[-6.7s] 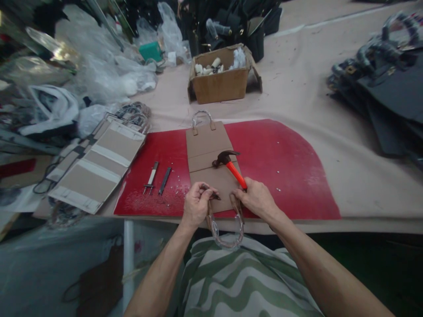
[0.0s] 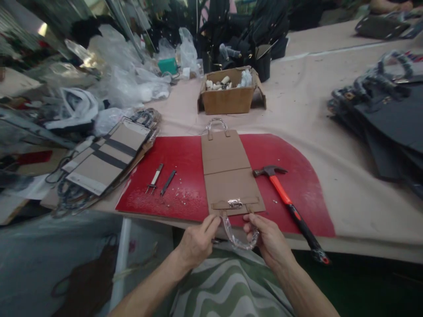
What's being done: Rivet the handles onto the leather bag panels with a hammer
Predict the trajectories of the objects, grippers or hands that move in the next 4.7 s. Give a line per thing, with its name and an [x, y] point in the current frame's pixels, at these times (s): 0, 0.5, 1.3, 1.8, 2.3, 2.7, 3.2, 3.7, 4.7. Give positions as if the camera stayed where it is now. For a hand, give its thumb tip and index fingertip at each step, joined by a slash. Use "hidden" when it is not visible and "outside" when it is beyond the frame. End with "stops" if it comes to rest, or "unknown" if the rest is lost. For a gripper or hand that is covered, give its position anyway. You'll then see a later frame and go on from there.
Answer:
thin silver punch: [215, 240] [172, 189] [170, 176] [173, 185] stops
two-pronged metal punch: [155, 178] [155, 178] [155, 178] [156, 173] [169, 182] [195, 193] [192, 194] [186, 193] [191, 195]
tan leather bag panel with handles: [228, 171] [226, 172] [228, 170] [226, 172] [228, 177] [225, 180] [226, 180] [225, 176] [224, 179]
left hand: [209, 232]/[220, 218] [186, 180]/[184, 179] [185, 177]/[185, 175] [158, 182]/[153, 182] [177, 185]/[176, 186] [204, 198]/[205, 196] [202, 199]/[202, 197] [195, 199]/[197, 197] [201, 203]/[203, 199]
right hand: [246, 214]/[244, 218] [245, 219]/[244, 224] [244, 224]/[245, 224] [245, 222]/[242, 227] [249, 228]/[239, 230] [227, 231]/[220, 233] [214, 220]/[214, 230] [215, 221]/[214, 226] [215, 221]/[213, 219]

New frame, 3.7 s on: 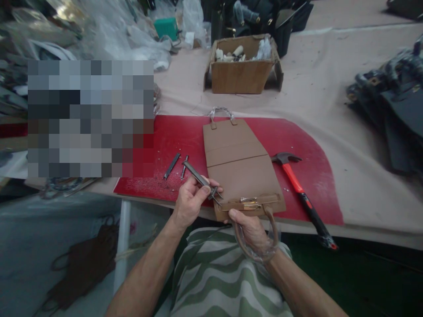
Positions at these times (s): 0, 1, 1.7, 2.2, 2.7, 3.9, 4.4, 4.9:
claw hammer with orange and black handle: [298, 188] [298, 188] [298, 188] [298, 188] [298, 188] [273, 203] [306, 185] [312, 194]
two-pronged metal punch: [200, 179] [205, 181] [205, 185] [208, 174] [215, 187] [220, 191] [221, 187] [221, 187]
left hand: [211, 186]/[210, 183] [215, 190]/[216, 186] [216, 195]/[217, 189] [215, 186]/[218, 180] [219, 196]/[223, 189] [220, 196]/[225, 193] [221, 196]/[226, 192] [222, 195]/[225, 189]
right hand: [230, 209]/[227, 214] [228, 209]/[225, 206] [228, 209]/[227, 206] [228, 195]/[223, 204] unknown

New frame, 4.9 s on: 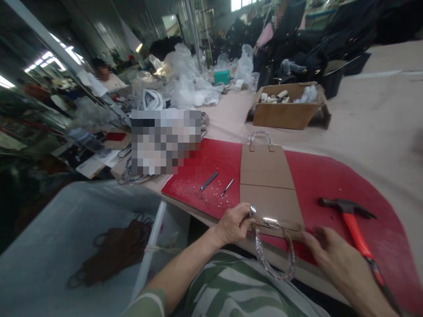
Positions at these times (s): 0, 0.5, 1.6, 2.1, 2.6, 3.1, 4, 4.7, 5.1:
claw hammer with orange and black handle: [360, 245] [360, 245] [360, 245] [360, 245] [360, 245] [360, 245] [360, 245] [368, 255] outside
two-pronged metal punch: [252, 211] [239, 205] [275, 198] [276, 201] [277, 201] [280, 205] [287, 214] [294, 226] [297, 225]
left hand: [252, 220]/[256, 214] [244, 212]/[248, 210] [285, 210]/[285, 210] [286, 214]/[286, 212] [285, 215]/[287, 213] [286, 219]/[289, 215] [288, 224]/[293, 222] [289, 232]/[296, 232] [289, 232]/[297, 234]
right hand: [307, 231]/[312, 234] [298, 229]/[296, 231] [298, 236]/[294, 238] [295, 234]/[291, 237] [294, 244]/[291, 247] [295, 244]/[291, 246] [290, 242]/[288, 244] [370, 266]/[375, 262] outside/[418, 272]

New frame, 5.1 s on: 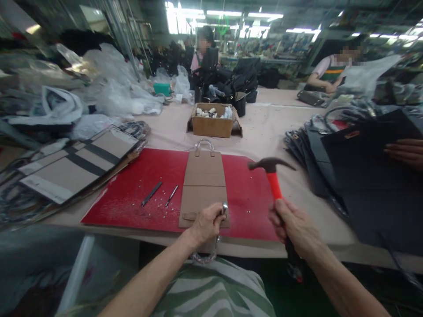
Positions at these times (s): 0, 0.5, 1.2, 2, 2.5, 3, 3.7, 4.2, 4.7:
claw hammer with orange and black handle: [278, 198] [269, 204] [260, 209] stops
two-pronged metal punch: [224, 208] [224, 207] [224, 209] [138, 180] [138, 184] stops
flat dark metal punch: [151, 194] [151, 194] [151, 194] [151, 194] [151, 194] [151, 194] [151, 194] [156, 186] [153, 184]
left hand: [221, 216]/[226, 215] [221, 216]/[225, 216] [222, 214]/[226, 214] [135, 187]/[130, 189] [193, 218]/[192, 218] [182, 221]/[189, 223] [186, 222]/[194, 215] [158, 193]/[158, 189] [156, 187]/[153, 190]

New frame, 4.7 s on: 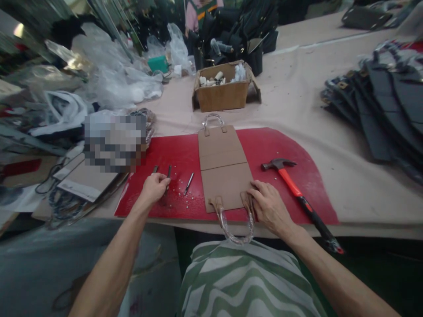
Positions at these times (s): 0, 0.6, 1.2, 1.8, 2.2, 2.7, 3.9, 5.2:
flat dark metal punch: [169, 175] [212, 185] [213, 190] [217, 205] [217, 206] [214, 198] stops
tan leather bag panel with handles: [224, 166] [224, 166] [224, 166] [229, 180] [229, 184] [229, 178] [225, 176] [224, 176]
left hand: [171, 178]/[169, 181] [217, 187]/[212, 183] [219, 193]/[218, 188] [223, 210]/[220, 204] [224, 209]/[220, 204] [222, 201]/[216, 196] [217, 196]/[211, 194] [218, 202]/[215, 198]
right hand: [254, 197]/[248, 193] [254, 197]/[247, 193] [254, 197]/[248, 193] [275, 231]/[271, 222] [249, 241]/[239, 230] [234, 221]/[230, 233] [230, 220]/[230, 238] [225, 221]/[226, 236]

